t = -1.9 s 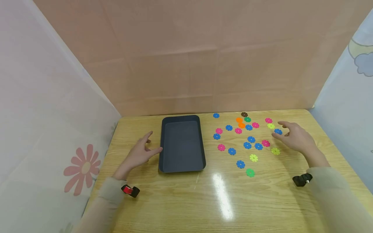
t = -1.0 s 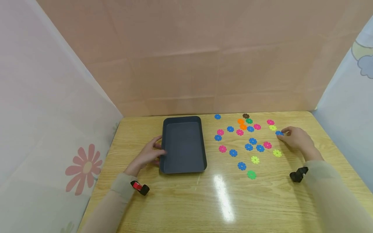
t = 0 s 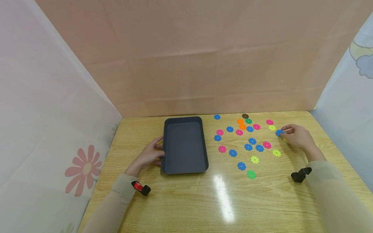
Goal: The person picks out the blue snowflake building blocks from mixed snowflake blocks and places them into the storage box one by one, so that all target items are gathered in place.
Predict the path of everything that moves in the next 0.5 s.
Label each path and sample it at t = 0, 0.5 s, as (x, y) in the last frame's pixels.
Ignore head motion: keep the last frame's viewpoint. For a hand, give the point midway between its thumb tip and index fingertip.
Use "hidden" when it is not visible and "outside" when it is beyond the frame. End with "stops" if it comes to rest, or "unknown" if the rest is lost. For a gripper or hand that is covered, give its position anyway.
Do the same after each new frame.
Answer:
blue snowflake block: (279, 133) (266, 129)
right hand: (286, 132) (274, 128)

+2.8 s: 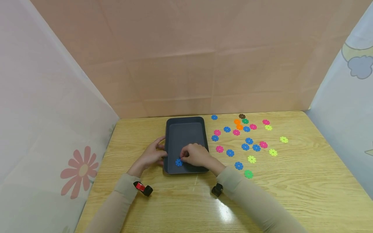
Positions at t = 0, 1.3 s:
right hand: (183, 161) (202, 121)

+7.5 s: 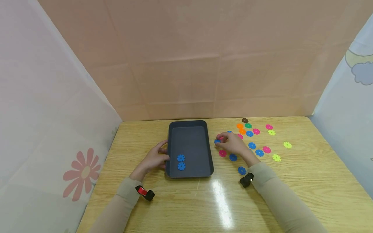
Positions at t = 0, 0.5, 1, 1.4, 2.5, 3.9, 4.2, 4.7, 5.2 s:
blue snowflake block: (217, 142) (217, 141) (218, 142) (218, 142) (209, 137) (182, 149) stops
right hand: (219, 143) (221, 144) (221, 144) (221, 145) (212, 137) (184, 150) (187, 148) (195, 140) (214, 130)

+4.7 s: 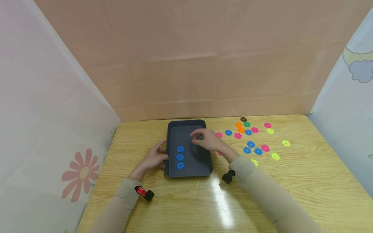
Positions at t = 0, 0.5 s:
right hand: (194, 140) (213, 129)

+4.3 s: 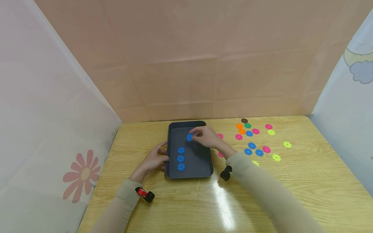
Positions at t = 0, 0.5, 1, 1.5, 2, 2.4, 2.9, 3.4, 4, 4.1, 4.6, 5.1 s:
blue snowflake block: (190, 137) (184, 141) stops
blue snowflake block: hidden hidden hidden hidden (232, 157) (232, 157) (232, 157) (232, 157) (232, 157) (232, 157) (233, 155) (229, 148)
right hand: (193, 137) (188, 140) (186, 141) (192, 137) (205, 136) (216, 139) (231, 150) (236, 159) (236, 161) (236, 161) (236, 157) (232, 149)

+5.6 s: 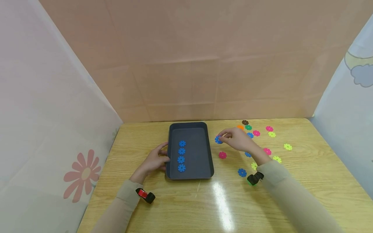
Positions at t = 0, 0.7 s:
blue snowflake block: (219, 140) (195, 133)
right hand: (222, 139) (198, 131)

